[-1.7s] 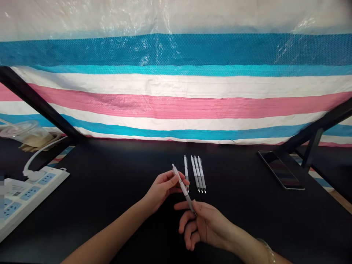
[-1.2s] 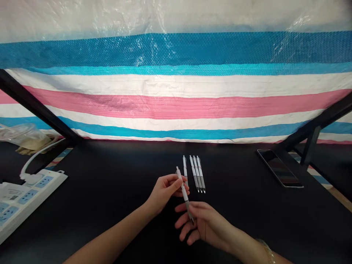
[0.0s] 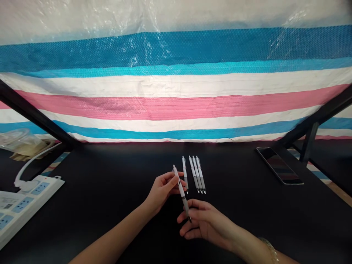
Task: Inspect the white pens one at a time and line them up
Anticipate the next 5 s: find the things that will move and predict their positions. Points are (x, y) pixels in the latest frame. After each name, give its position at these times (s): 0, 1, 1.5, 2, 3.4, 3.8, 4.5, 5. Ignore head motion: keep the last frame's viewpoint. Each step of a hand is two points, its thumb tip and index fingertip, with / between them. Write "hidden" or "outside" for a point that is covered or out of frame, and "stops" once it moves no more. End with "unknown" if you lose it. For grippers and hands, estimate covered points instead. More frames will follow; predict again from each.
left hand: (180, 176)/(184, 175) (168, 165)/(171, 165) (183, 181)/(183, 181) (179, 178)/(181, 178) (180, 179)/(181, 180) (181, 183)/(182, 184) (182, 180)/(179, 168) (180, 174)/(176, 164)
right hand: (188, 209)/(184, 212) (186, 228)/(191, 223) (187, 215)/(193, 217) (187, 212)/(190, 218) (189, 204)/(183, 215) (187, 210)/(185, 221) (191, 213)/(181, 210) (193, 211)/(183, 208)

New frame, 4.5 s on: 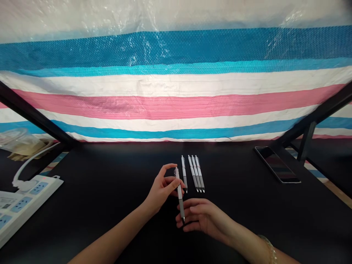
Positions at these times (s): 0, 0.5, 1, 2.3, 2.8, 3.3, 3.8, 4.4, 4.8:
white pen with grey grip: (180, 194) (179, 188) (176, 188) (181, 175) stops
white pen with grey grip: (193, 174) (193, 174) (193, 174) (193, 174) (198, 179) (179, 192) (181, 198) (182, 198) (179, 198)
left hand: (181, 178)/(178, 167) (179, 173)/(175, 163) (176, 172)/(172, 162) (174, 184)/(173, 172) (170, 181)/(170, 172) (172, 178)/(174, 176) (176, 182)/(179, 184) (180, 184)/(181, 186) (176, 179)/(179, 179)
right hand: (190, 211)/(180, 208) (192, 209)/(182, 206) (190, 211)/(182, 208) (195, 194)/(189, 192) (207, 190)/(202, 188) (190, 209)/(193, 201) (187, 209)/(180, 230) (184, 214)/(187, 231) (186, 212)/(181, 220)

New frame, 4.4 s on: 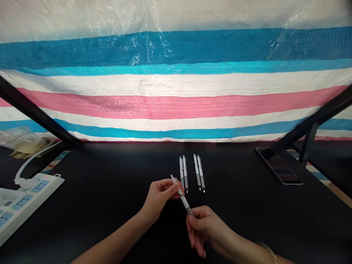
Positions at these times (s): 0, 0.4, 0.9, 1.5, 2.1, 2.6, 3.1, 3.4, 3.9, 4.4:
left hand: (181, 183)/(182, 186) (177, 178)/(179, 179) (177, 178)/(179, 179) (177, 178)/(179, 179) (169, 170)/(171, 171) (170, 173)/(172, 174) (180, 183)/(180, 182) (178, 180)/(178, 179) stops
right hand: (185, 214)/(188, 231) (186, 212)/(182, 220) (187, 216)/(185, 217) (188, 210)/(185, 218) (189, 239)/(189, 231) (188, 236)/(189, 228) (186, 212)/(182, 224) (185, 213)/(187, 222) (187, 211)/(186, 213) (188, 205)/(184, 216)

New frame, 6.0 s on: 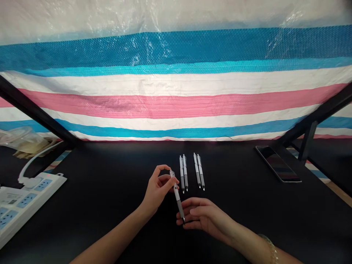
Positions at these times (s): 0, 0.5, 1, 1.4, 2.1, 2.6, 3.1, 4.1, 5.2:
white pen with grey grip: (178, 197) (176, 189) (179, 169) stops
white pen with grey grip: (197, 172) (197, 172) (197, 172) (197, 172) (197, 172) (194, 173) (181, 190) stops
left hand: (176, 178)/(171, 170) (175, 171)/(169, 165) (176, 168)/(175, 157) (182, 191)/(188, 180) (177, 183)/(183, 179) (179, 179)/(179, 173) (176, 176)/(179, 178) (176, 178)/(178, 181) (176, 179)/(177, 183)
right hand: (190, 213)/(180, 207) (191, 212)/(183, 207) (192, 206)/(186, 204) (199, 190)/(190, 185) (199, 191)/(193, 192) (212, 178)/(216, 182) (190, 198)/(186, 213) (190, 200)/(179, 210) (187, 203)/(185, 217)

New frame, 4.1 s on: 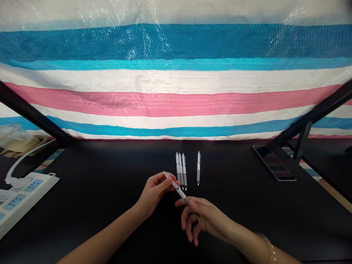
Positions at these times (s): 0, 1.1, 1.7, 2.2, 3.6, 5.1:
left hand: (174, 178)/(176, 180) (174, 179)/(175, 183) (173, 175)/(175, 179) (172, 175)/(174, 179) (160, 167)/(163, 170) (169, 176)/(171, 179)
right hand: (188, 200)/(177, 210) (185, 203)/(182, 217) (188, 197)/(187, 209) (188, 201)/(188, 211) (190, 217)/(194, 211) (189, 194)/(186, 209)

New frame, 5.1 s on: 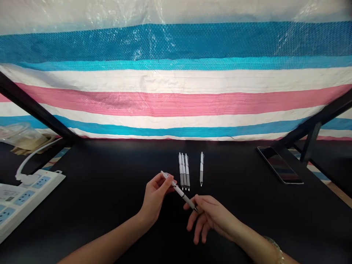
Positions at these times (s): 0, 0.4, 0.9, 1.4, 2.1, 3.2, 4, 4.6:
white pen with grey grip: (180, 191) (179, 190) (179, 190) (178, 198) (176, 196) (178, 174) stops
white pen with grey grip: (201, 169) (201, 169) (201, 169) (201, 169) (201, 169) (201, 169) (208, 183) (198, 182)
left hand: (173, 176)/(174, 178) (173, 176)/(173, 178) (174, 177)/(176, 174) (180, 182)/(177, 170) (177, 178)/(173, 169) (176, 165)/(172, 153) (168, 182)/(168, 178) (178, 198)/(178, 204)
right hand: (192, 194)/(189, 210) (190, 202)/(189, 208) (190, 201)/(189, 220) (192, 200)/(184, 208) (192, 203)/(184, 208) (195, 205)/(189, 201) (210, 188)/(209, 189) (207, 200)/(214, 204)

